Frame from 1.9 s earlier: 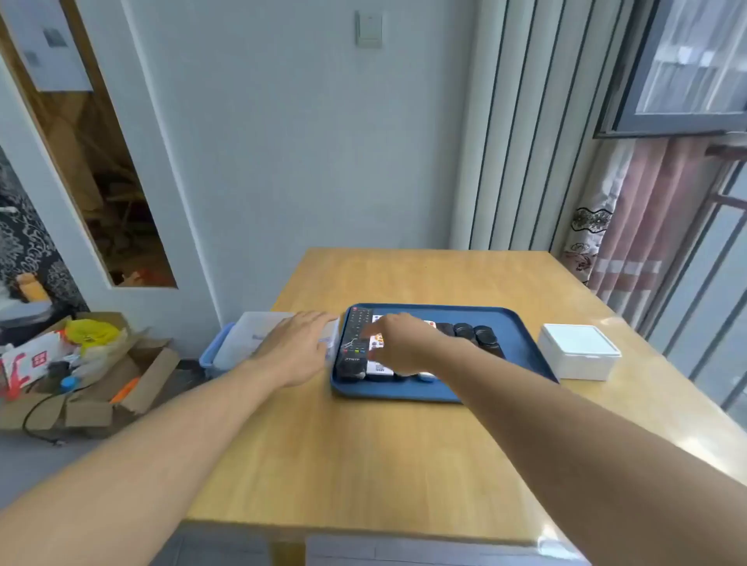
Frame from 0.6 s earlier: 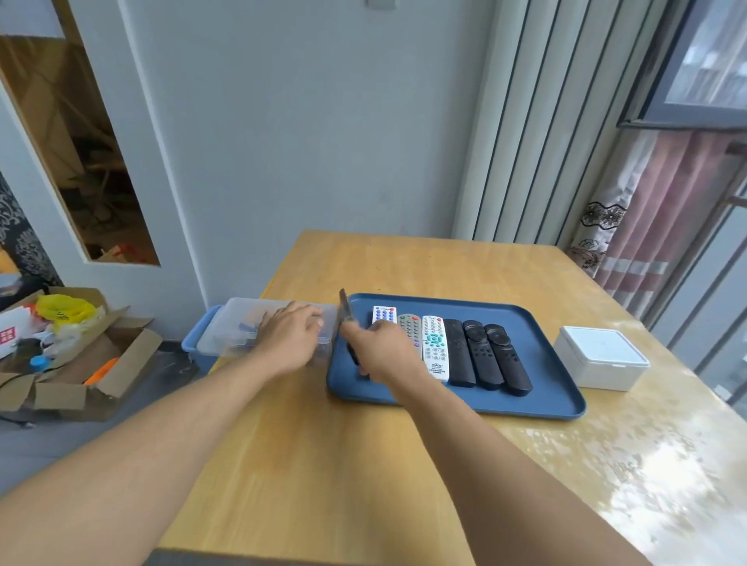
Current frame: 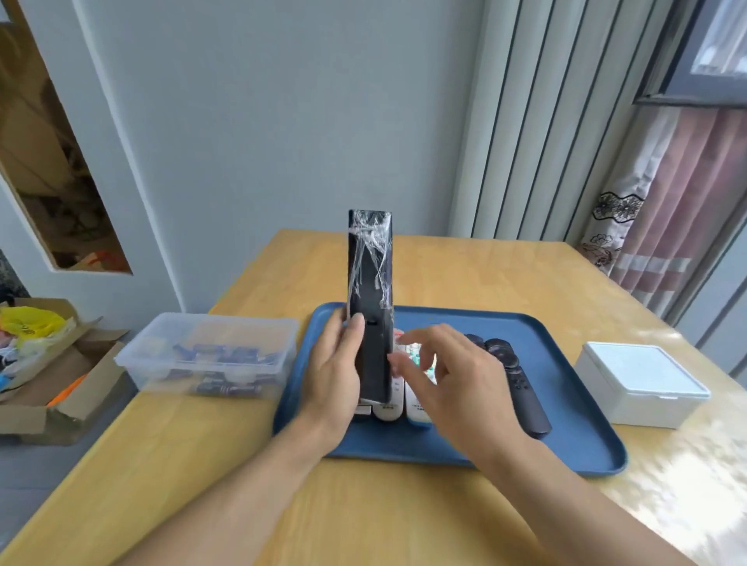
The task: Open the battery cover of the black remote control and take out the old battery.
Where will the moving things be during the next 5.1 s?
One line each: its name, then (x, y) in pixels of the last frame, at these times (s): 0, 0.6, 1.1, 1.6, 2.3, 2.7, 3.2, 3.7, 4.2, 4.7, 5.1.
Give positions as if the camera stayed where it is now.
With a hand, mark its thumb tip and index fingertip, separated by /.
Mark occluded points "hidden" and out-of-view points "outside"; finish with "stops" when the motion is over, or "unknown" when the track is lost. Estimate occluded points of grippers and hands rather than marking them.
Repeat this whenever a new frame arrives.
black remote control in plastic wrap: (371, 306) (389, 330) (368, 315) (365, 318) (382, 329) (373, 327) (374, 322) (390, 327) (396, 332) (400, 335) (402, 339)
black battery cover: (373, 348) (381, 360) (391, 389) (369, 479) stops
old silver and black battery: hidden hidden (367, 361) (367, 358) (386, 363) (382, 369) (412, 400) (428, 387) (444, 374) stops
old silver and black battery: hidden hidden (358, 360) (356, 358) (378, 364) (374, 361) (374, 364) (382, 371) (386, 376) (390, 379) (395, 385)
left hand: (361, 310)/(376, 306) (368, 324)/(381, 319) (345, 312)/(367, 311) (341, 319)/(379, 323) (363, 327)/(393, 323) (362, 327)/(389, 314) (360, 321)/(387, 314) (369, 327)/(401, 322) (377, 333)/(403, 315) (379, 334)/(407, 319) (385, 339)/(407, 317)
right hand: (392, 352)/(400, 344) (391, 371)/(389, 342) (384, 386)/(404, 379) (381, 390)/(382, 384) (390, 385)/(385, 395) (379, 388)/(371, 376) (409, 385)/(387, 367) (393, 375)/(391, 358) (404, 361)/(395, 361) (405, 358)/(399, 369) (413, 356)/(411, 376)

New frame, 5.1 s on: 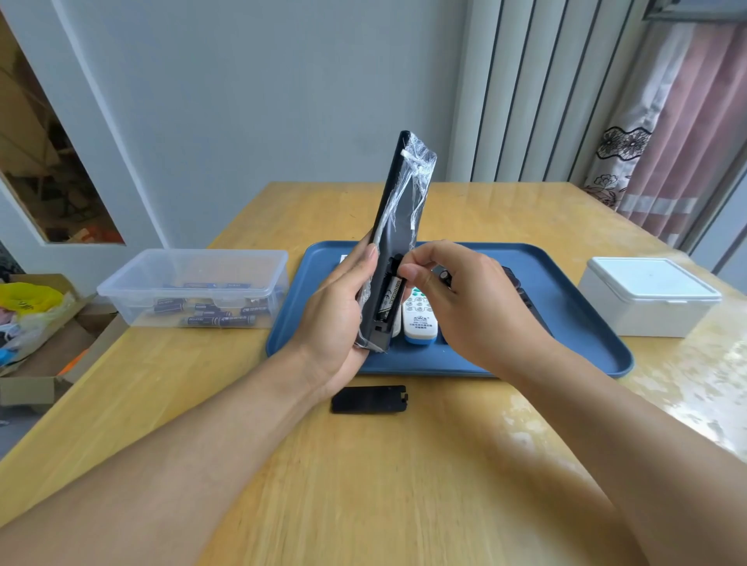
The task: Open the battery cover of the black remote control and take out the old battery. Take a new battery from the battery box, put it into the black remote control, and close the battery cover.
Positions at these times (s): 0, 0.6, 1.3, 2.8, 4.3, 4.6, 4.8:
black remote control in plastic wrap: (396, 242) (394, 230) (349, 253) (311, 307) stops
old silver and black battery: (444, 277) (444, 290) (445, 307) hidden hidden hidden hidden
old silver and black battery: (391, 295) (390, 298) (432, 290) hidden hidden hidden hidden
white box hinged lid: (655, 279) (655, 279) (655, 279) (655, 279) (660, 277) (678, 249) (639, 221)
left hand: (378, 249)/(401, 229) (382, 249)/(392, 219) (344, 245)/(362, 246) (260, 194)/(297, 201) (678, 326)/(593, 231) (653, 333)/(581, 222) (653, 333)/(577, 220)
right hand: (408, 264)/(408, 285) (394, 271)/(406, 286) (411, 270)/(412, 279) (295, 356)/(296, 327) (669, 303)/(693, 297) (707, 228)/(727, 245) (670, 205)/(672, 178)

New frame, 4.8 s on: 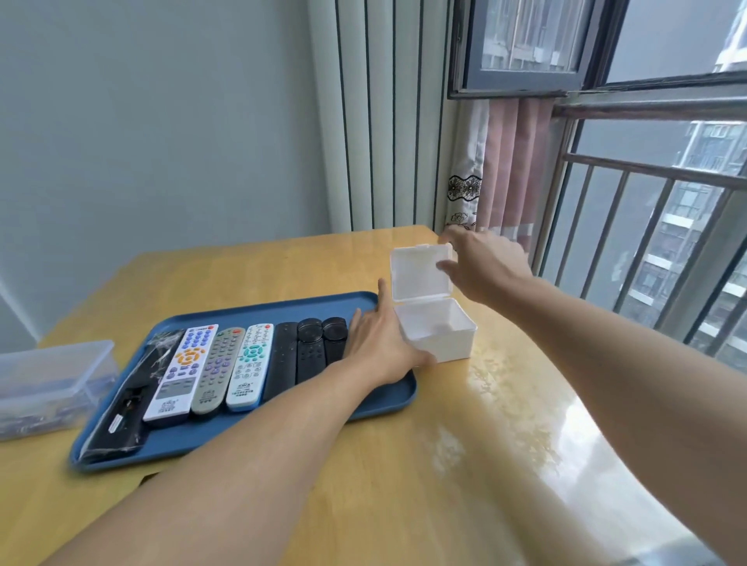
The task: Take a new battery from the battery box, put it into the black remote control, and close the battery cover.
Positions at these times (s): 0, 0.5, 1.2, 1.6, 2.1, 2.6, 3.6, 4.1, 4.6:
white box hinged lid: (421, 271) (405, 294) stops
clear battery box lid: (49, 370) (49, 370) (49, 370) (49, 370) (56, 367) (36, 342) (47, 326) stops
left hand: (440, 361)/(381, 274) (443, 361)/(378, 270) (245, 308)/(219, 248) (47, 374)/(14, 327) (35, 423)/outside (28, 426)/outside (31, 421)/outside stops
right hand: (440, 256)/(442, 235) (420, 323)/(426, 315) (413, 294)/(411, 298) (140, 359)/(128, 332) (22, 410)/(27, 402) (11, 355)/(9, 331) (60, 350)/(58, 356) (67, 357)/(49, 364) (50, 361)/(41, 371)

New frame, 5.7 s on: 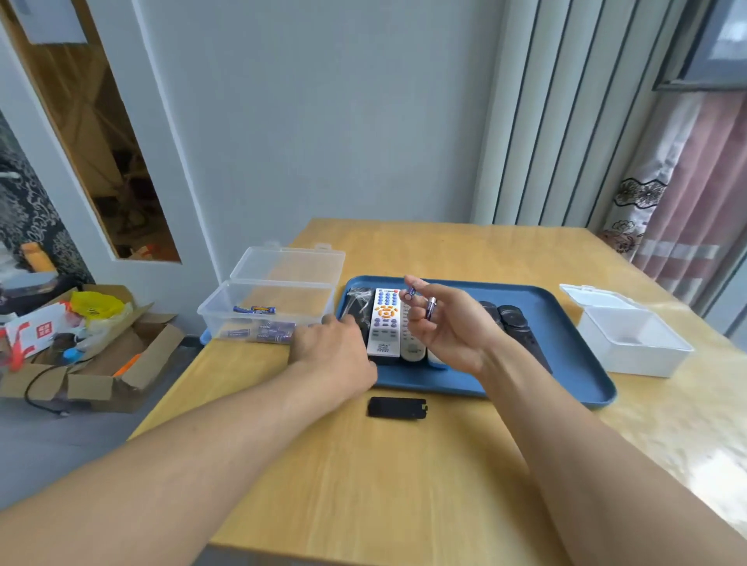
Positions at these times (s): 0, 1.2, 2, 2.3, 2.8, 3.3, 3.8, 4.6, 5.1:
black remote control in plastic wrap: (355, 313) (378, 254) (384, 264) (380, 274) (383, 275) (393, 268) (388, 269) (372, 274) (383, 284)
new blue battery: (410, 292) (430, 278) (396, 293) (390, 300) (381, 308) (388, 312) (386, 311) (380, 307) (378, 313)
new blue battery: (431, 308) hidden (446, 300) (443, 311) (430, 318) hidden hidden (425, 279) (399, 302)
left hand: (365, 350)/(342, 323) (378, 299)/(349, 274) (422, 332)/(400, 265) (370, 273)/(391, 265) (373, 281)/(399, 277) (381, 286)/(409, 283) (376, 284)/(401, 277) (388, 301)/(389, 282) (375, 276)/(401, 283)
right hand: (410, 290)/(401, 285) (436, 272)/(436, 269) (401, 298)/(414, 295) (391, 313)/(404, 303) (376, 324)/(390, 312) (378, 330)/(420, 315) (376, 322)/(414, 327) (418, 288)/(421, 282) (408, 297)/(410, 289)

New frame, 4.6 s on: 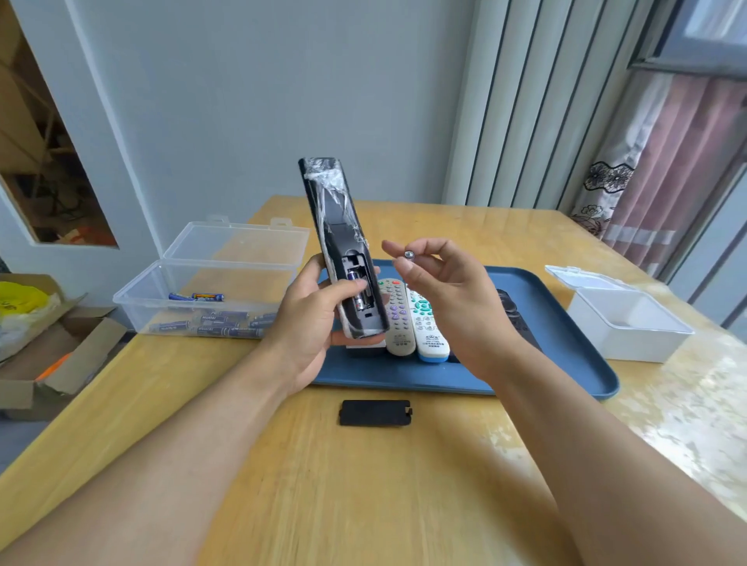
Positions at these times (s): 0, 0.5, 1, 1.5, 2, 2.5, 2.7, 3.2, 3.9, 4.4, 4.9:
black remote control in plastic wrap: (343, 247) (358, 259) (373, 268) (371, 271) (360, 262) (338, 247) (329, 237) (325, 254) (323, 249) (327, 251) (357, 256)
black battery cover: (375, 413) (375, 413) (375, 413) (375, 413) (375, 413) (375, 413) (375, 413) (375, 412) (378, 314) (395, 264) (379, 294)
new blue battery: (354, 289) (351, 296) (366, 307) (366, 306) (364, 307) (347, 295) (340, 286) (332, 289) (326, 286) (328, 286) (347, 296)
new blue battery: (409, 254) (378, 282) (377, 302) (377, 304) (374, 306) (357, 294) (349, 283) (340, 290) (335, 285) (337, 284) (357, 297)
left hand: (363, 282)/(364, 259) (347, 249)/(378, 260) (367, 261)/(393, 266) (363, 262)/(394, 270) (356, 266)/(379, 268) (338, 258)/(355, 267) (327, 247)/(349, 252) (345, 272)/(345, 264) (330, 258)/(338, 252) (329, 254)/(344, 257) (336, 253)/(370, 258)
right hand: (400, 265)/(404, 258) (389, 276)/(391, 266) (373, 283)/(382, 279) (386, 279)/(387, 291) (375, 289)/(371, 287) (391, 314)/(360, 274) (396, 308)/(359, 251) (373, 409)/(378, 376) (378, 334)/(398, 329) (399, 276)/(379, 254) (384, 273)/(378, 248)

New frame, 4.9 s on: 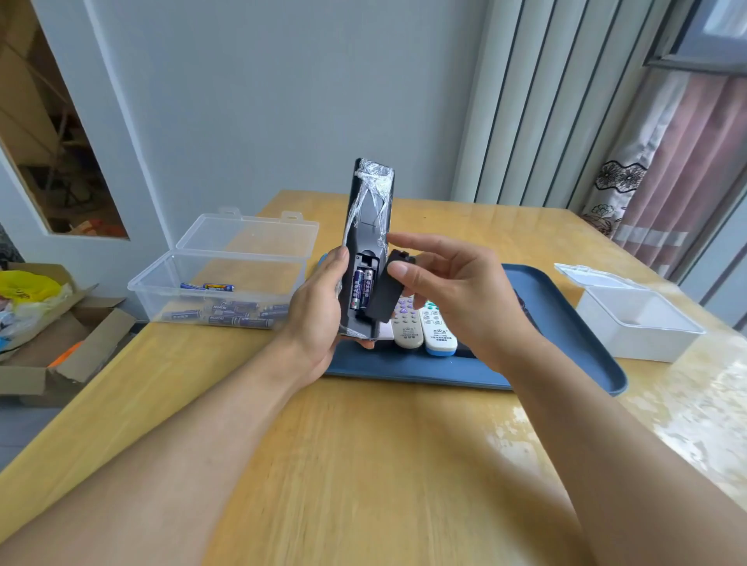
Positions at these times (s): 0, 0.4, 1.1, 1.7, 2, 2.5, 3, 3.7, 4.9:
black remote control in plastic wrap: (366, 249) (382, 260) (390, 246) (337, 253) (344, 272) (347, 279) (335, 301) (335, 286) (333, 306)
white remote with orange and blue buttons: (383, 327) (383, 327) (383, 327) (383, 327) (383, 327) (383, 327) (366, 299) (364, 308) (360, 305)
left hand: (347, 245)/(380, 251) (365, 254)/(402, 263) (371, 258)/(392, 251) (334, 237)/(346, 232) (343, 269)/(336, 241) (330, 250)/(336, 245) (322, 309)/(336, 262) (328, 307)/(340, 265) (341, 255)/(350, 270)
right hand: (394, 266)/(389, 240) (379, 277)/(387, 256) (384, 284)/(433, 277) (343, 320)/(354, 286) (355, 326)/(344, 289) (361, 304)/(359, 274) (335, 367)/(339, 322) (349, 353)/(353, 324) (337, 323)/(380, 331)

